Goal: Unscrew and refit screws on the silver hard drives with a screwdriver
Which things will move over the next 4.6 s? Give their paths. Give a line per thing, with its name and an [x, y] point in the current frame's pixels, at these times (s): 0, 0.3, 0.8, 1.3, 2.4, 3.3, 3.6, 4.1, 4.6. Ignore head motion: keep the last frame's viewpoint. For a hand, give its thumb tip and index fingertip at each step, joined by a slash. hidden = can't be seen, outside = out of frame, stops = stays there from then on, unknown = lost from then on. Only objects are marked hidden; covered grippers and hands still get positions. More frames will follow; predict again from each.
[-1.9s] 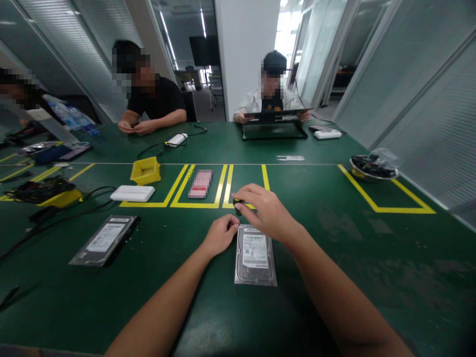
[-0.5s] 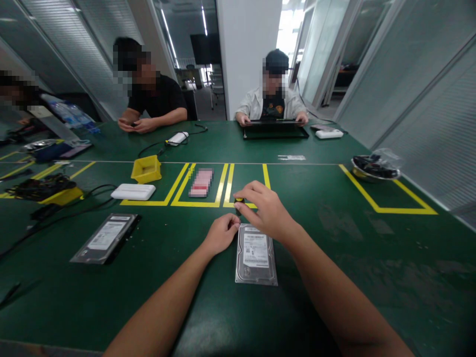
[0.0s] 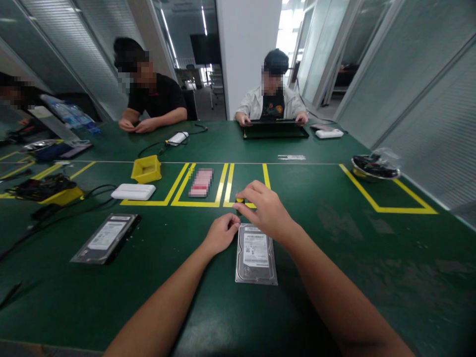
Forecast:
black and yellow screwdriver: [239, 204] [238, 207] [238, 207] [239, 205] [240, 205] [290, 213] [311, 225] [315, 237] [302, 235]
left hand: [238, 224]/[238, 226] [238, 224]/[238, 226] [238, 224]/[238, 226] [238, 223]/[238, 225] [238, 224]/[238, 226] [249, 240]/[241, 221] [254, 251]/[242, 221] stops
right hand: [236, 205]/[237, 201] [242, 204]/[232, 202] [242, 203]/[233, 203] [238, 206]/[232, 199] [241, 205]/[233, 198] [293, 218]/[282, 209] [323, 231]/[324, 225] [315, 241]/[322, 243] [306, 246]/[308, 242]

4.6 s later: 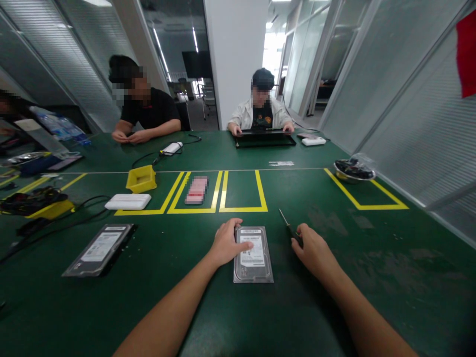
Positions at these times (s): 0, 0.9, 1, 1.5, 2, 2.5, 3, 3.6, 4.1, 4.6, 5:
left hand: [251, 244]/[242, 223] [248, 243]/[239, 219] [248, 243]/[238, 219] [248, 243]/[237, 219] [249, 243]/[239, 220] [249, 243]/[239, 220] [248, 242]/[238, 220] [248, 243]/[239, 220] [249, 243]/[239, 220] [249, 239]/[240, 220] [237, 225]/[238, 222]
right hand: [295, 239]/[297, 236] [294, 240]/[294, 229] [294, 241]/[294, 230] [345, 226]/[349, 227] [392, 220]/[392, 221] [387, 224]/[381, 228] [386, 224]/[382, 230] [385, 219]/[385, 222] [315, 218]/[318, 225] [282, 242]/[283, 249] [277, 249]/[277, 255]

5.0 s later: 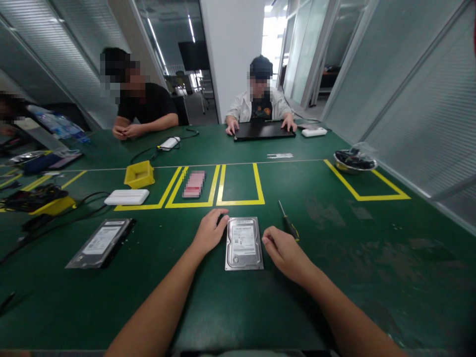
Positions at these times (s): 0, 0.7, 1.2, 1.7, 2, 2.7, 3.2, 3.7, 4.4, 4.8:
left hand: [227, 216]/[229, 213] [196, 214]/[179, 207] [190, 211]/[177, 207] [230, 225]/[229, 226] [258, 244]/[262, 239] [253, 237]/[254, 237] [246, 232]/[252, 230] [247, 230]/[249, 231] [250, 233]/[250, 235] [252, 228]/[253, 228]
right hand: [265, 238]/[265, 244] [260, 249]/[263, 255] [258, 246]/[260, 251] [259, 240]/[257, 245] [260, 237]/[257, 245] [259, 241]/[253, 239] [258, 243]/[252, 243] [258, 246]/[252, 246] [257, 248]/[251, 248] [260, 252]/[254, 251]

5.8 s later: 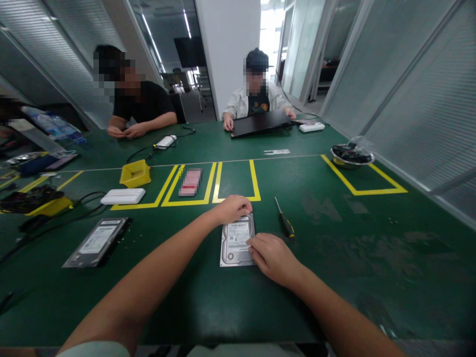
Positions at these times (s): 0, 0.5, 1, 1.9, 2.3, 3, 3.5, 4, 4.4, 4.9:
black and yellow screwdriver: [284, 219] [284, 219] [284, 219] [284, 219] [284, 219] [279, 214] [280, 217] [288, 192] [289, 177] [274, 183]
left hand: [247, 212]/[250, 213] [253, 214]/[253, 213] [253, 215]/[254, 213] [250, 216]/[252, 214] [251, 215]/[252, 212] [242, 239]/[244, 240] [238, 244]/[241, 243] [239, 244]/[243, 242] [239, 242]/[243, 240] [240, 240]/[244, 239]
right hand: [253, 250]/[248, 250] [253, 249]/[251, 250] [254, 248]/[250, 248] [253, 249]/[250, 250] [254, 249]/[250, 249] [275, 227]/[277, 221] [277, 225]/[278, 218] [279, 190]/[286, 188] [282, 160]/[282, 161] [263, 176]/[261, 169]

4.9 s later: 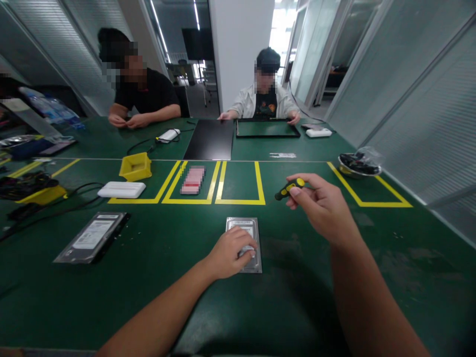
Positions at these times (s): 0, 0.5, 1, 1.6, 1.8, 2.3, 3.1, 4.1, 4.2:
black and yellow screwdriver: [287, 190] [269, 198] [269, 198] [267, 199] [267, 198] [264, 199] stops
right hand: [291, 189]/[287, 180] [272, 193]/[270, 189] [271, 193]/[269, 191] [269, 194]/[267, 190] [268, 196]/[268, 186] [268, 196]/[262, 188] stops

